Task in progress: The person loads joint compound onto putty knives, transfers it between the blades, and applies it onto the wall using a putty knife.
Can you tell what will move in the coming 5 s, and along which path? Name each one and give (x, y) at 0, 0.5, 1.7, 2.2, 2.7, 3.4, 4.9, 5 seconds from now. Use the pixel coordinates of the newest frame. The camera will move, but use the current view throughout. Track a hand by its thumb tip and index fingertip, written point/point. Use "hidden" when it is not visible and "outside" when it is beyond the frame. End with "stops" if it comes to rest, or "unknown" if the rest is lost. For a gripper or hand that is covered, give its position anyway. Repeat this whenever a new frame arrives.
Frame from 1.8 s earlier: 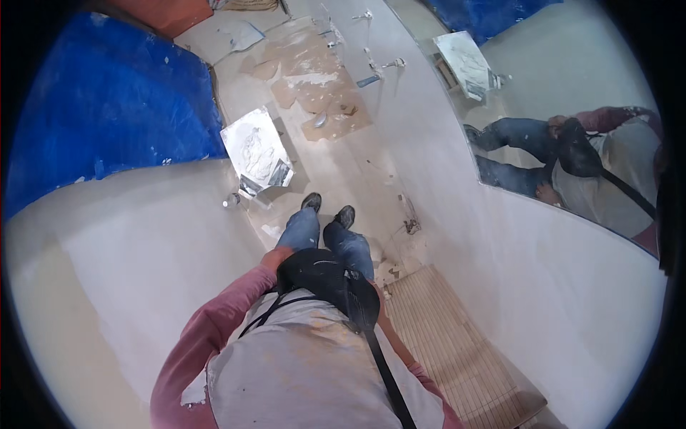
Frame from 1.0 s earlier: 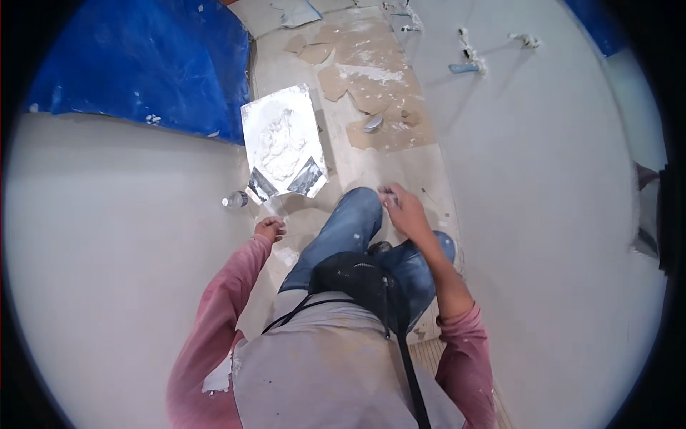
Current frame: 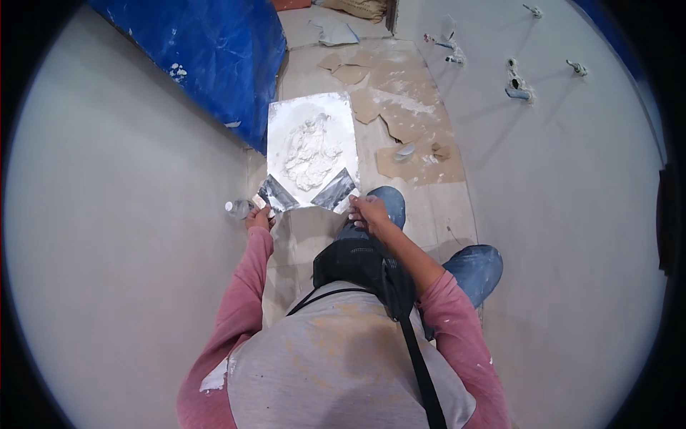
metal putty knife: (273, 196) (281, 201) (280, 163) (293, 138) (290, 134) (323, 127) (496, 205) (497, 207)
metal putty knife: (338, 192) (354, 171) (327, 137) (309, 123) (318, 104) (381, 108) (575, 235) (571, 236)
left hand: (268, 206)/(264, 206) (273, 213)/(268, 210) (266, 177)/(264, 175) (282, 151)/(283, 152) (280, 149)/(277, 149) (304, 139)/(297, 134) (488, 181)/(496, 190) (491, 182)/(499, 193)
right hand: (351, 196)/(352, 205) (365, 174)/(368, 176) (337, 147)/(336, 142) (335, 153)/(327, 138) (336, 129)/(335, 119) (385, 132)/(388, 122) (512, 272)/(508, 252) (510, 272)/(505, 252)

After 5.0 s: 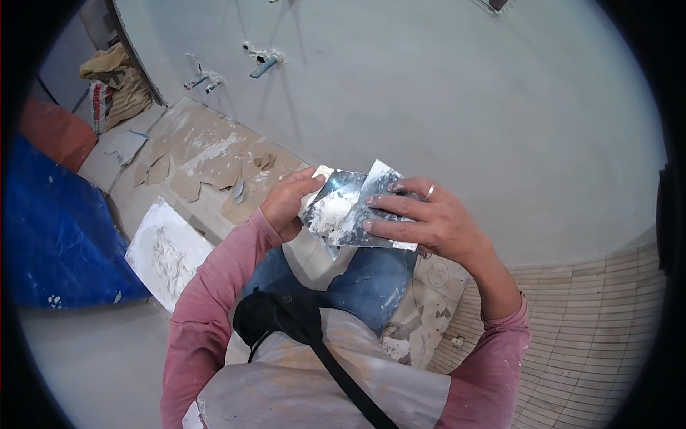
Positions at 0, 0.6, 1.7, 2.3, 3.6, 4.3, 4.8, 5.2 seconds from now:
metal putty knife: (333, 205) (309, 176) (231, 234) (242, 232) (234, 237) (247, 237) stops
metal putty knife: (379, 209) (416, 181) (585, 108) (564, 105) (607, 156) (635, 191) (637, 165) (628, 205)
left hand: (322, 177)/(338, 175) (286, 162)/(300, 154) (210, 233)/(219, 223) (224, 229)/(231, 219) (214, 236)/(224, 227) (227, 233)/(237, 224) stops
right hand: (397, 227)/(375, 224) (430, 196)/(421, 179) (579, 125)/(584, 104) (561, 126)/(562, 97) (601, 178)/(611, 150) (620, 196)/(637, 194) (626, 182)/(639, 161) (615, 206)/(630, 195)

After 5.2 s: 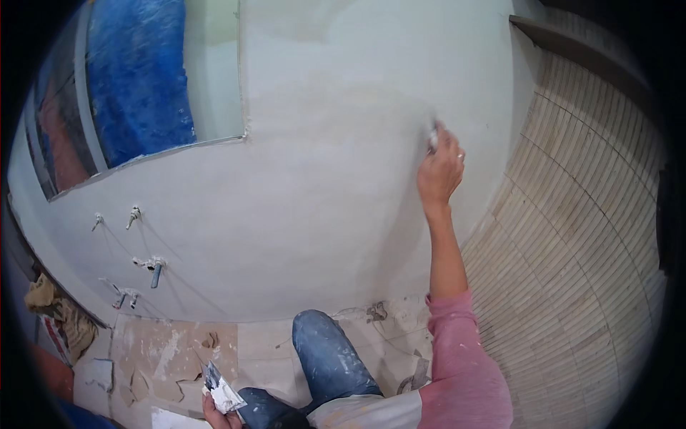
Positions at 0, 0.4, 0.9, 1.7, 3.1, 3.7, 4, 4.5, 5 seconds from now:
metal putty knife: (222, 390) (224, 388) (223, 387) (226, 375) (223, 337) (239, 356) (237, 358) (220, 355) (222, 359)
metal putty knife: (434, 133) (325, 153) (433, 151) (342, 154) (250, 331) (256, 350) (251, 351) (358, 229) (520, 139)
left hand: (207, 393)/(210, 384) (211, 393)/(214, 383) (209, 390)/(216, 382) (210, 380)/(213, 370) (208, 347)/(207, 333) (216, 347)/(223, 335) (219, 350)/(225, 339) (201, 354)/(205, 343) (204, 360)/(208, 350)
right hand: (426, 148)/(428, 126) (340, 166)/(332, 144) (439, 168)/(429, 146) (359, 170)/(352, 147) (263, 338)/(246, 331) (280, 340)/(262, 359) (278, 340)/(256, 361) (368, 233)/(356, 230) (521, 141)/(522, 142)

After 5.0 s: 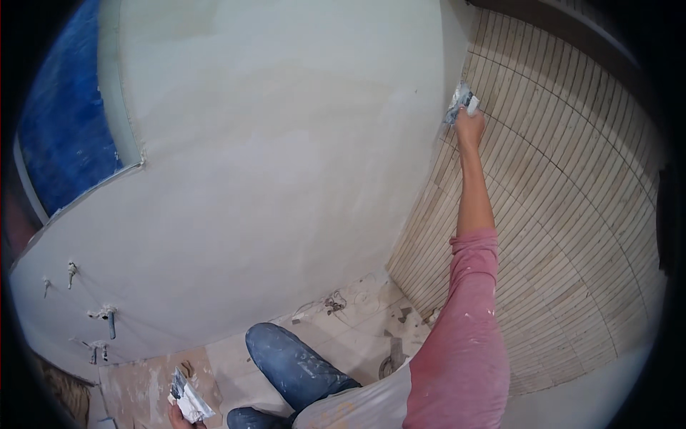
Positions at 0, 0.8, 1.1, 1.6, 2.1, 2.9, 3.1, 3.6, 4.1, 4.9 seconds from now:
metal putty knife: (190, 398) (194, 399) (199, 393) (200, 395) (199, 394) (202, 395) stops
metal putty knife: (461, 104) (401, 83) (440, 114) (461, 98) (375, 95) (454, 118) (448, 120) (434, 132) (450, 121) (413, 123)
left hand: (174, 404)/(174, 392) (182, 404)/(186, 394) (186, 399)/(190, 389) (189, 401)/(193, 392) (185, 401)/(189, 391) (186, 402)/(186, 392) (186, 406)/(184, 395) (188, 404)/(188, 394) stops
right hand: (462, 106)/(463, 106) (401, 100)/(408, 85) (430, 116)/(435, 104) (458, 104)/(459, 107) (392, 109)/(391, 93) (449, 123)/(451, 126) (439, 123)/(443, 119) (426, 136)/(431, 129) (446, 127)/(452, 125) (409, 136)/(416, 126)

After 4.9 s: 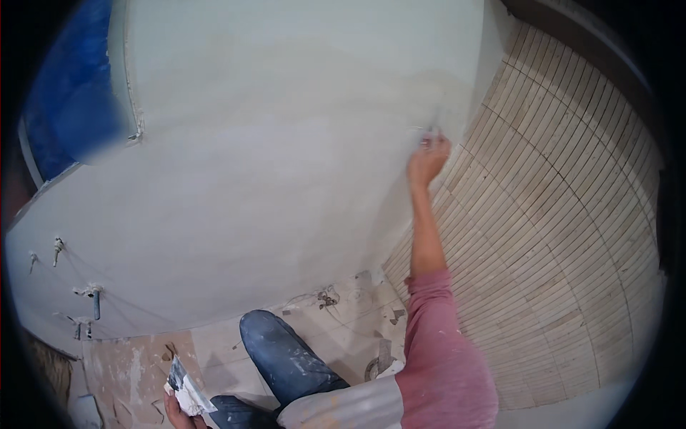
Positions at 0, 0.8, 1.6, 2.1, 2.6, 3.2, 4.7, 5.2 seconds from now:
metal putty knife: (433, 125) (469, 128) (463, 127) (408, 139) (457, 151) (386, 163) (403, 168) (452, 156)
right hand: (427, 138)/(435, 130) (464, 134)/(470, 135) (457, 129)/(460, 132) (412, 148)/(417, 135) (453, 151)/(459, 149) (391, 171)/(397, 154) (402, 171)/(411, 162) (449, 159)/(453, 160)

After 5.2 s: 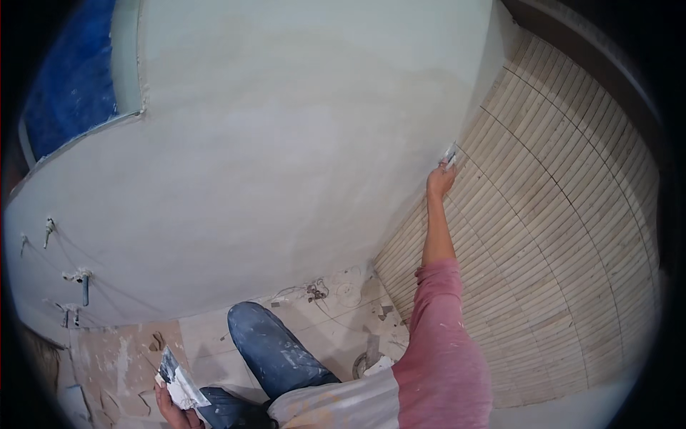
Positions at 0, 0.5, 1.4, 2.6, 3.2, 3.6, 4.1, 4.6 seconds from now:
metal putty knife: (180, 381) (177, 386) (177, 384) (180, 382) (177, 395) (178, 390) (162, 361) (177, 387)
metal putty knife: (449, 157) (444, 159) (432, 145) (338, 139) (447, 150) (290, 142) (201, 383) (192, 387)
left hand: (163, 384)/(163, 372) (163, 389)/(161, 375) (160, 386)/(160, 373) (163, 385)/(162, 373) (161, 403)/(158, 389) (159, 392)/(156, 377) (152, 374)/(149, 359) (151, 387)/(152, 371)
right hand: (446, 159)/(450, 160) (441, 160)/(448, 159) (429, 149)/(434, 153) (355, 153)/(362, 134) (439, 149)/(438, 151) (298, 171)/(302, 143) (206, 386)/(192, 388) (210, 372)/(189, 388)

